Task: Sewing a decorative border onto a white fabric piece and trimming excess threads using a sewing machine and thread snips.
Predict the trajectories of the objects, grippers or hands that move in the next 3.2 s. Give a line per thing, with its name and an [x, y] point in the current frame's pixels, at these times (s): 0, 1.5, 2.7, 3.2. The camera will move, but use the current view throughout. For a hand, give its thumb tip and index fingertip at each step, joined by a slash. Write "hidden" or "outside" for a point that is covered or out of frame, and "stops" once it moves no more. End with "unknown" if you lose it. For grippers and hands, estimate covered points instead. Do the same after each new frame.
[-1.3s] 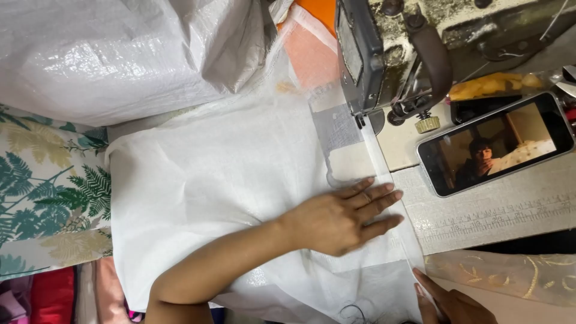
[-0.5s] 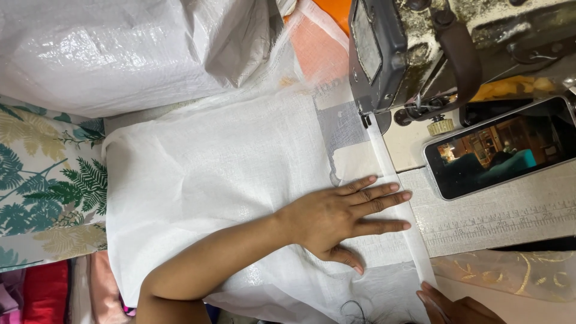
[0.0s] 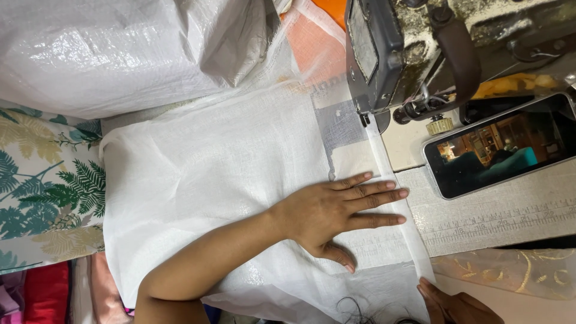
sheer white fabric: [252, 184] [245, 180] [276, 196] [252, 197]
left hand: [359, 275]/[403, 219] [354, 240]/[392, 196] [189, 153]/[164, 116] [365, 216]/[368, 208]
right hand: [426, 298]/[421, 272] [409, 254]/[416, 242] [419, 303]/[421, 273] [428, 300]/[422, 267]

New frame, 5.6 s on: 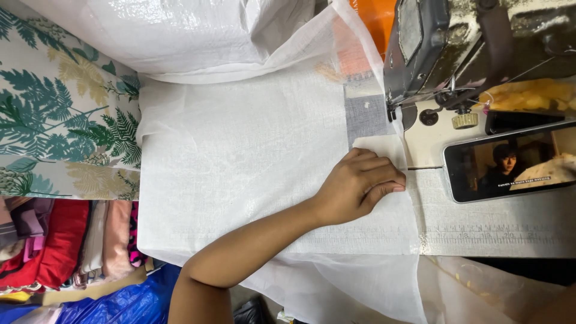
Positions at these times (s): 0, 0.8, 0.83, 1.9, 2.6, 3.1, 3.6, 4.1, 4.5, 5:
blue-handled thread snips: hidden [438, 205] [438, 205] [452, 220] [510, 220] [473, 217] [444, 209] [440, 206] [458, 215] [465, 221]
left hand: [403, 185]/[405, 184] [402, 189]/[409, 186] [403, 189]/[408, 186] [408, 201]/[421, 180] [416, 207]/[417, 201] [408, 195]/[415, 192] [407, 193]/[410, 190] [407, 191]/[409, 188] [406, 191]/[409, 188] [410, 211]/[417, 203]

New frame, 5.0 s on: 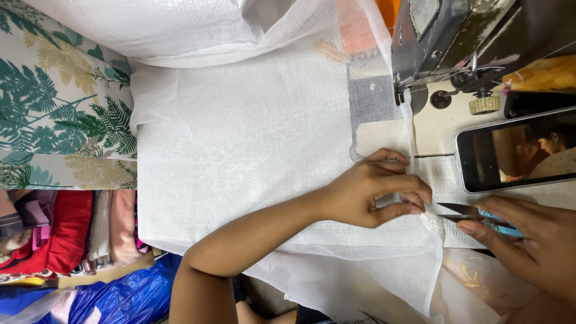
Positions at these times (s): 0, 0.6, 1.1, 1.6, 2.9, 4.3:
blue-handled thread snips: [479, 217] [459, 206] [450, 210] [487, 210] [490, 241] [462, 255]
left hand: [420, 209]/[427, 201] [415, 185]/[419, 175] [415, 187]/[419, 181] [412, 172]/[410, 170] [424, 234]/[430, 227] [414, 203]/[420, 203]
right hand: [466, 227]/[475, 219] [440, 209]/[462, 202] [426, 210]/[458, 210] [471, 220]/[470, 207] [444, 241]/[440, 236] [435, 257]/[440, 253]

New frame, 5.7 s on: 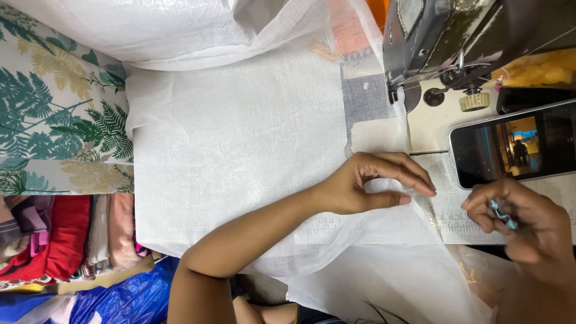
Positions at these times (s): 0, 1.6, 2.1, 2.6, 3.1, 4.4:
sheer white fabric: [270, 167] [281, 172] [293, 173] [289, 173] [293, 172] [267, 162]
left hand: [412, 202]/[429, 193] [457, 285]/[458, 286] [235, 178]/[205, 149] [232, 87]/[205, 60] [268, 118]/[267, 107] [374, 204]/[404, 167]

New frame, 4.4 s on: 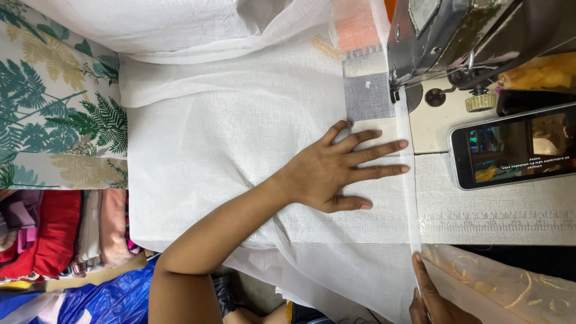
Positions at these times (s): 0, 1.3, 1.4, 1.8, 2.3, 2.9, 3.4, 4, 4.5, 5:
sheer white fabric: [265, 162] [261, 156] [260, 154] [260, 154] [256, 151] [255, 151] [254, 148] [254, 150] [276, 166] [277, 170]
left hand: [374, 207]/[405, 170] [373, 200]/[402, 160] [373, 200]/[403, 158] [370, 191]/[400, 150] [368, 182]/[397, 140] [366, 172]/[384, 137] [363, 160]/[367, 145] [359, 152]/[365, 135] [258, 192]/[250, 160] [195, 171]/[163, 137]
right hand: [410, 303]/[408, 258] [403, 300]/[403, 250] [414, 293]/[407, 247] [418, 277]/[409, 242] [412, 264]/[405, 235] [413, 263]/[403, 226] [411, 259]/[404, 217] [407, 249]/[402, 205] [410, 236]/[402, 194] [408, 221]/[400, 182]

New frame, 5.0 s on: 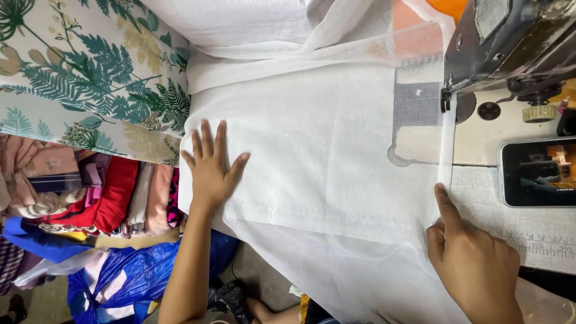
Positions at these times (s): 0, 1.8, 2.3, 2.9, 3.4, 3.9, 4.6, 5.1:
sheer white fabric: [320, 162] [272, 161] [260, 161] [297, 146] [333, 187] [331, 193] [338, 180] [324, 168]
left hand: [245, 154]/[222, 121] [259, 116]/[236, 82] [226, 136]/[208, 104] [259, 103]/[246, 78] [262, 136]/[245, 115] [446, 134]/[478, 115] [428, 230]/[478, 238] [453, 243]/[467, 243]

